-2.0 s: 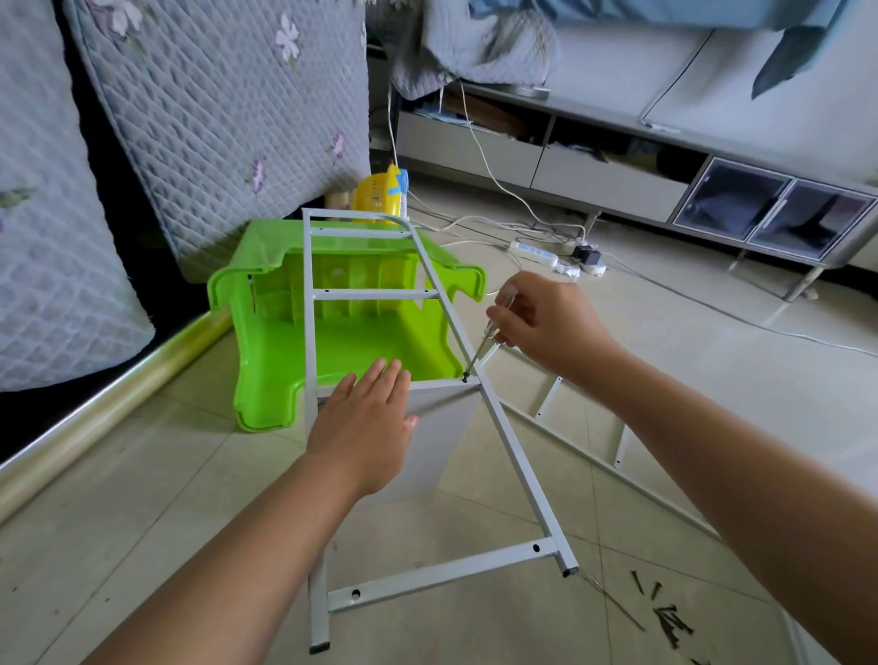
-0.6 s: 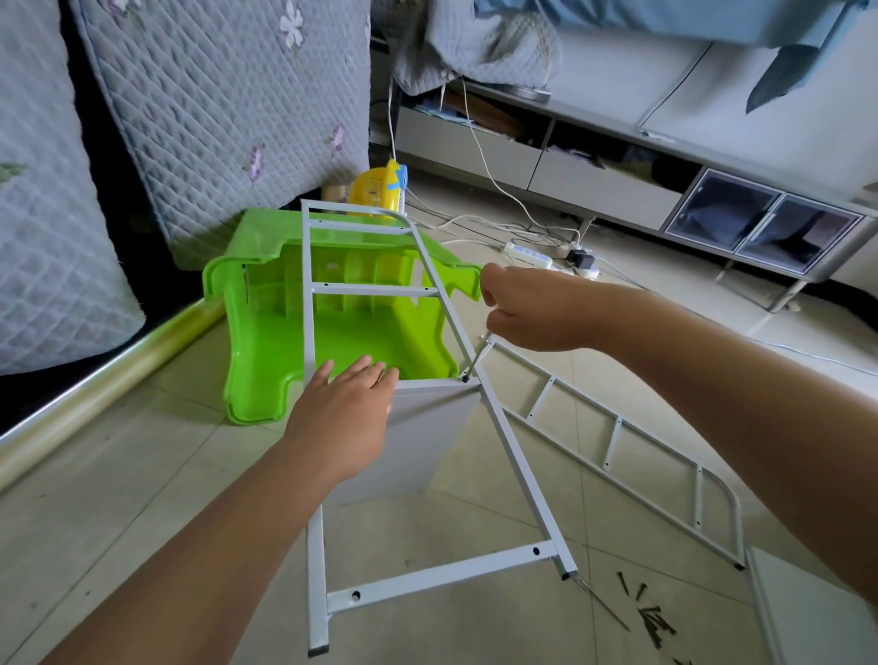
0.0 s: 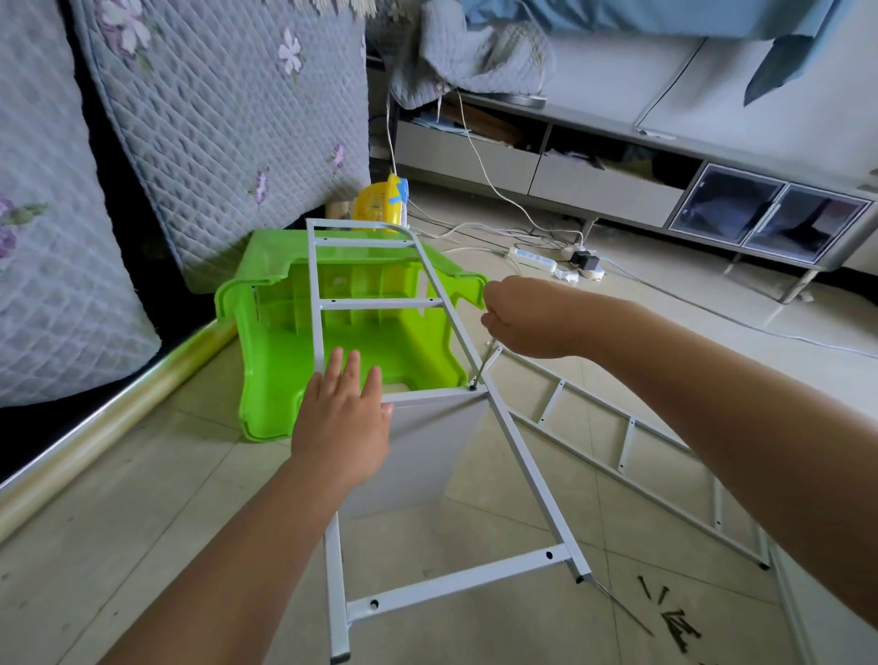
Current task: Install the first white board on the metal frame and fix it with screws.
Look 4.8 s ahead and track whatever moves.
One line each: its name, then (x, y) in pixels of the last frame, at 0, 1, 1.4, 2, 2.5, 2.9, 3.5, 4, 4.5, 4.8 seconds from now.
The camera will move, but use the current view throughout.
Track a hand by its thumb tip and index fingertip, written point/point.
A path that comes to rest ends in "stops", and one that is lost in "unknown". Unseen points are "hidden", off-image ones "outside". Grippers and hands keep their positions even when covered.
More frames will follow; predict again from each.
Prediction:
clear-handled screwdriver: (491, 347) (495, 347) (492, 352) (499, 352) (498, 351) (494, 352) (498, 354) (508, 358) (500, 349) (493, 355)
left hand: (387, 391)/(377, 350) (377, 389)/(359, 348) (377, 391)/(356, 354) (378, 393)/(357, 361) (351, 405)/(369, 397) (353, 408)/(372, 397) (350, 414)/(368, 402) (355, 420)/(367, 405) (322, 489)/(354, 452) (332, 473)/(359, 440)
right hand: (484, 310)/(500, 325) (495, 315)/(498, 312) (488, 321)/(497, 321) (490, 313)/(509, 318) (489, 306)/(511, 315) (490, 321)/(483, 322) (499, 331)/(499, 327) (509, 329)/(544, 349) (489, 313)/(512, 320) (487, 321)/(510, 328)

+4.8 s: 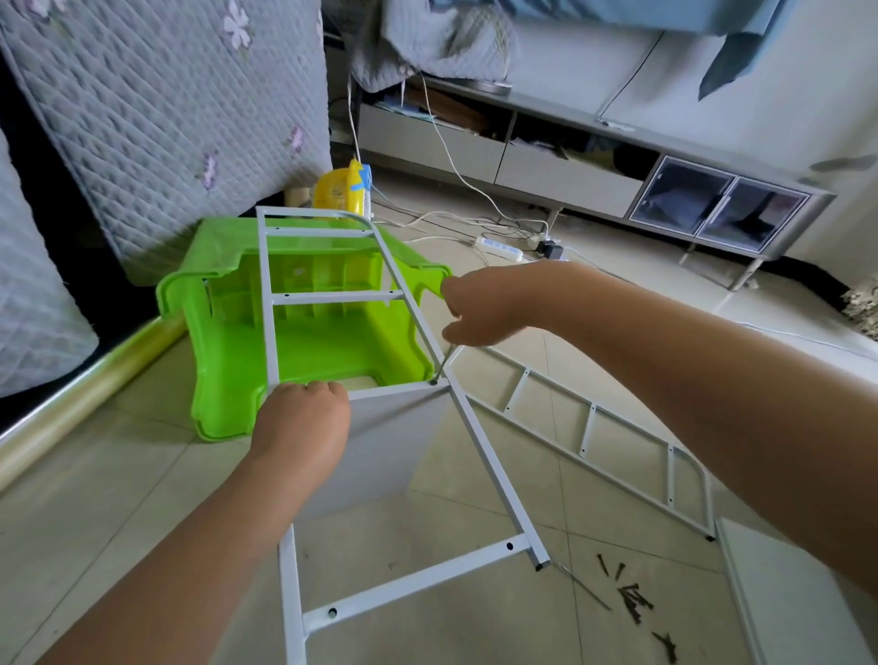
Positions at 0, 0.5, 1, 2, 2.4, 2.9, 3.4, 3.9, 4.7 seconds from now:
clear-handled screwdriver: (453, 348) (454, 338) (452, 342) (462, 353) (463, 368) (488, 383) (477, 387) (481, 386) (486, 385)
white metal ladder frame: (366, 392) (366, 392) (366, 395) (378, 413) (384, 430) (384, 440) (388, 445) (389, 443) (393, 461)
white board: (366, 451) (367, 449) (369, 454) (373, 495) (374, 508) (378, 515) (381, 518) (382, 511) (403, 525)
black screw: (434, 381) (433, 380) (433, 382) (448, 400) (454, 420) (458, 428) (463, 436) (460, 435) (466, 447)
left hand: (288, 474)/(316, 439) (280, 477)/(311, 445) (314, 409)/(327, 389) (375, 411)/(362, 415) (382, 434)/(363, 438) (383, 444)/(357, 459) (384, 443)/(364, 458) (366, 444)/(377, 430) (412, 451)/(401, 445)
right hand: (446, 314)/(470, 321) (432, 299)/(460, 310) (431, 299)/(479, 314) (457, 319)/(455, 325) (450, 329)/(450, 333) (482, 349)/(503, 359) (472, 340)/(498, 366) (463, 355)/(482, 353) (475, 356)/(479, 357)

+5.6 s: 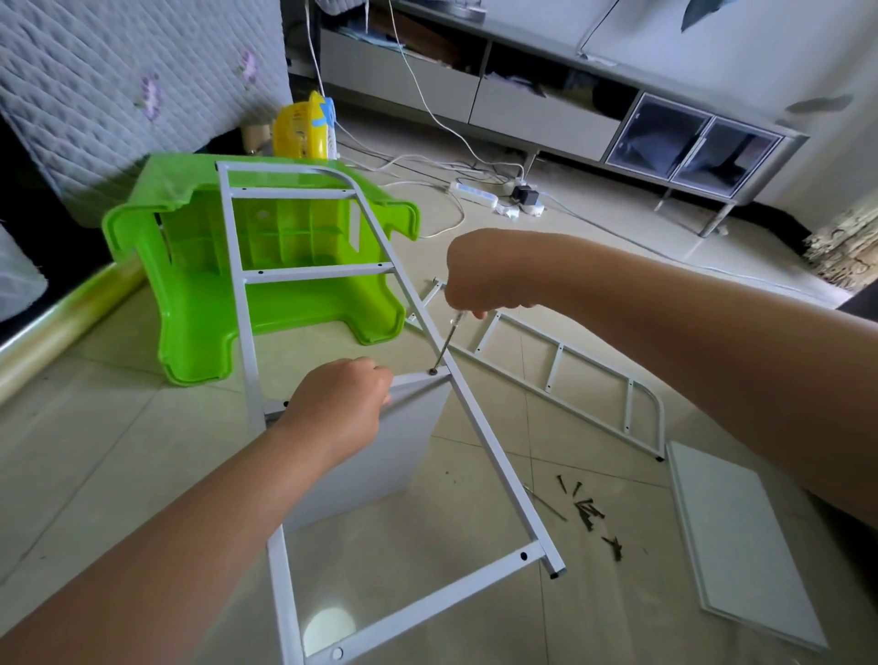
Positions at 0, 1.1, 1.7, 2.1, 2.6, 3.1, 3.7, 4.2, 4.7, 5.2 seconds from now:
clear-handled screwdriver: (457, 321) (448, 323) (474, 323) (459, 336) (469, 341) (481, 339) (498, 368) (499, 417) (490, 422) (463, 366)
white metal ladder frame: (365, 391) (366, 390) (368, 393) (373, 404) (373, 409) (369, 395) (339, 352) (340, 346) (337, 349) (337, 355)
white board: (372, 459) (374, 456) (377, 462) (376, 469) (378, 473) (373, 467) (343, 420) (344, 416) (348, 417) (351, 427)
black screw: (432, 370) (430, 372) (434, 373) (442, 387) (444, 392) (438, 379) (419, 346) stops
left hand: (388, 372)/(378, 376) (387, 376)/(378, 375) (384, 379)/(379, 381) (397, 388)/(380, 399) (398, 397)/(383, 399) (390, 383)/(376, 385) (357, 352)/(337, 353) (371, 346)/(354, 342) (364, 338)/(357, 333) (362, 362)/(350, 362)
right hand: (462, 281)/(484, 308) (451, 295)/(469, 297) (474, 292)/(508, 322) (445, 308)/(469, 309) (460, 306)/(479, 313) (486, 310)/(512, 343) (517, 367)/(511, 385) (515, 412)/(511, 427) (504, 418)/(500, 432) (472, 373)/(463, 383)

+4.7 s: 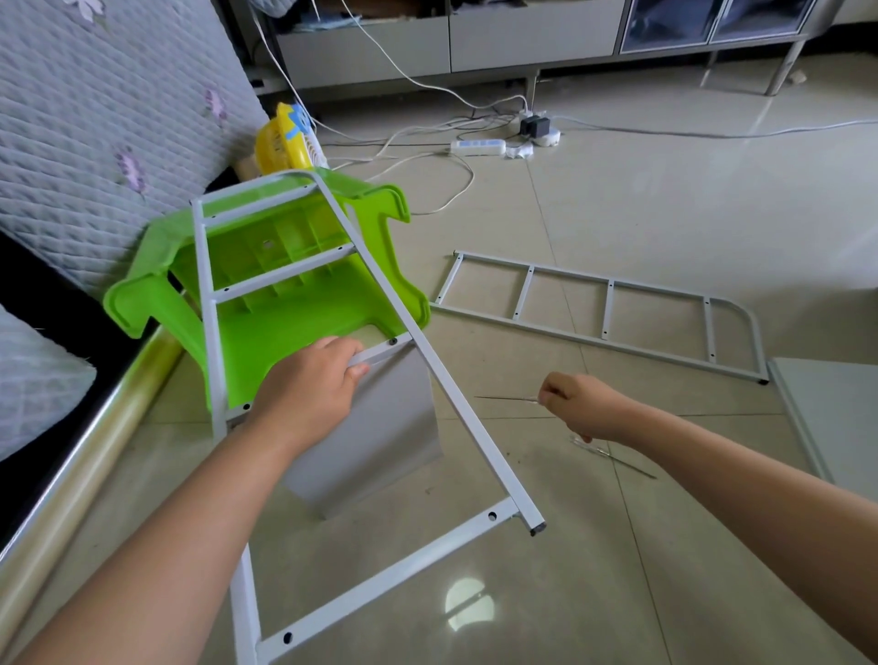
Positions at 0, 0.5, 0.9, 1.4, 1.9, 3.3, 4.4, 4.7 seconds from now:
clear-handled screwdriver: (528, 399) (473, 349) (444, 334) (448, 337) (448, 337) (446, 285) (444, 300) (429, 303)
white metal ladder frame: (336, 369) (336, 376) (334, 378) (332, 382) (332, 382) (342, 388) stops
white board: (366, 435) (371, 445) (369, 447) (370, 448) stops
black screw: (392, 341) (392, 341) (392, 341) (392, 341) (392, 341) (392, 341) (397, 360) (400, 361)
left hand: (358, 350)/(354, 345) (363, 376)/(353, 378) (375, 371)/(356, 376) (370, 373)/(355, 384) (370, 379)/(353, 387) (347, 377)/(344, 381) (362, 375)/(355, 383) (360, 377)/(351, 390)
right hand: (542, 391)/(543, 406) (487, 354)/(478, 369) (456, 339)/(449, 354) (459, 344)/(450, 357) (457, 341)/(450, 355) (454, 277)/(446, 274) (451, 290)/(447, 290) (430, 282)/(426, 277)

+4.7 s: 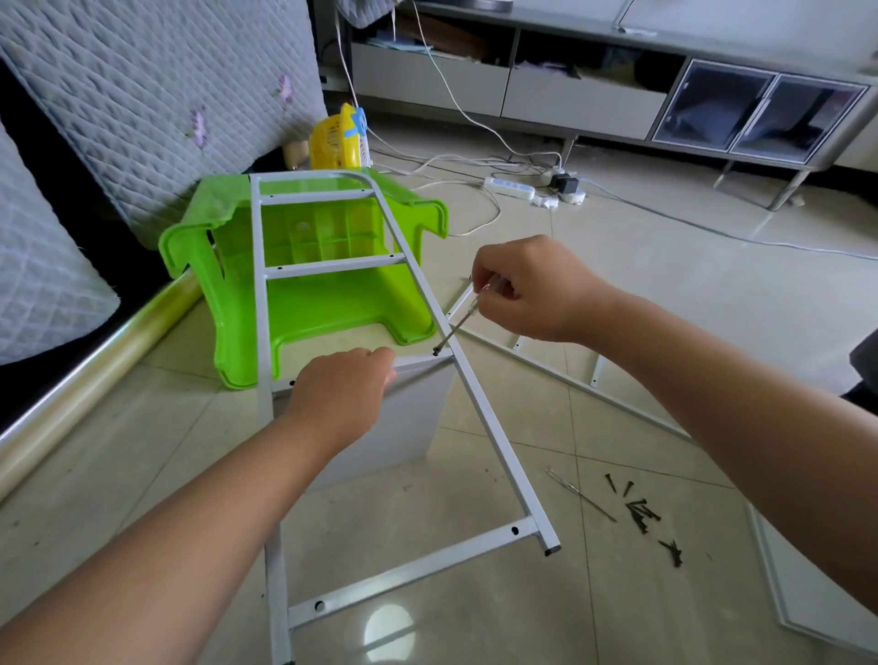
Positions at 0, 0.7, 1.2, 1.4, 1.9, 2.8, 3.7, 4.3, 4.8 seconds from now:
clear-handled screwdriver: (475, 307) (441, 327) (446, 317) (443, 304) (439, 299) (442, 310) (454, 306) (462, 315) (457, 328)
white metal ladder frame: (368, 370) (372, 379) (371, 374) (368, 366) (367, 360) (370, 363) (372, 383) stops
left hand: (388, 360)/(376, 371) (370, 375)/(372, 381) (380, 369)/(366, 369) (374, 360)/(353, 362) (374, 354)/(363, 352) (363, 358)/(363, 361) (415, 350)/(416, 344) (428, 373)/(429, 384) (424, 363)/(406, 366)
right hand: (482, 289)/(476, 285) (427, 283)/(436, 277) (426, 265)/(465, 278) (449, 280)/(443, 281) (444, 267)/(440, 269) (426, 249)/(469, 272) (448, 276)/(456, 274) (460, 267)/(489, 284) (454, 309)/(470, 305)

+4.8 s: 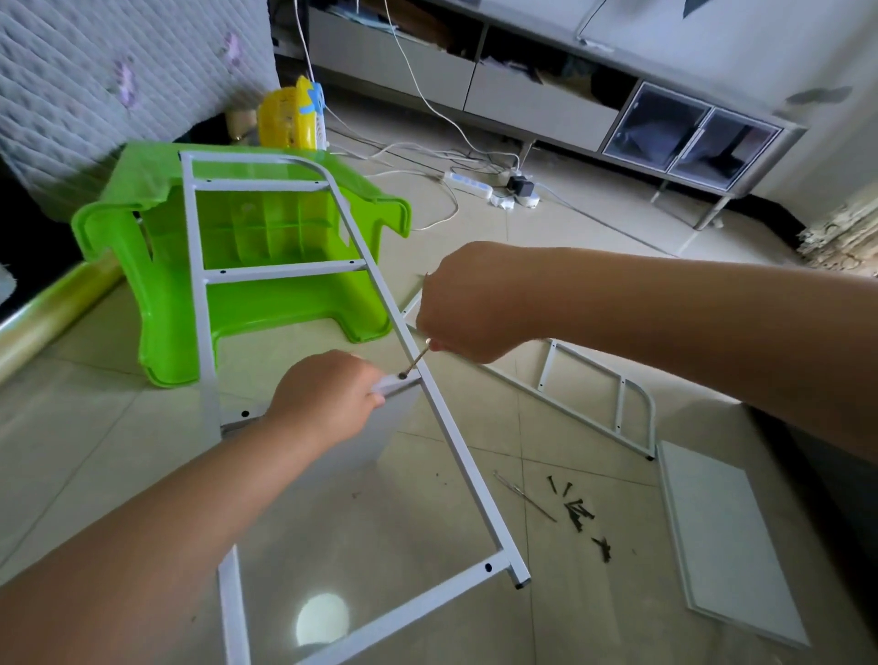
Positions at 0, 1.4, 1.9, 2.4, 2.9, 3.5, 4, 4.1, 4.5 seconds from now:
clear-handled screwdriver: (425, 348) (432, 388) (410, 374) (436, 386) (407, 347) (425, 357) (470, 337) (496, 337) (499, 399)
white metal ladder frame: (329, 403) (339, 426) (338, 416) (340, 432) (326, 398) (331, 396) (322, 390) stops
white board: (350, 447) hidden (352, 436) (341, 432) (330, 428) (336, 427) (340, 435) (345, 454) (351, 461)
black screw: (402, 376) (395, 387) (390, 379) (395, 409) (378, 367) (385, 369) (410, 358) stops
left hand: (386, 376)/(366, 378) (325, 425)/(338, 419) (325, 419)/(332, 417) (323, 431)/(333, 427) (285, 399)/(353, 356) (294, 410)/(351, 371) (324, 379)/(363, 347) (372, 372)/(381, 336) (405, 373)/(392, 377)
right hand: (424, 330)/(439, 325) (455, 382)/(469, 407) (439, 328)/(443, 342) (459, 360)/(459, 385) (432, 315)/(438, 328) (449, 347)/(441, 358) (492, 334)/(483, 346) (518, 345)/(503, 360) (509, 406)/(493, 408)

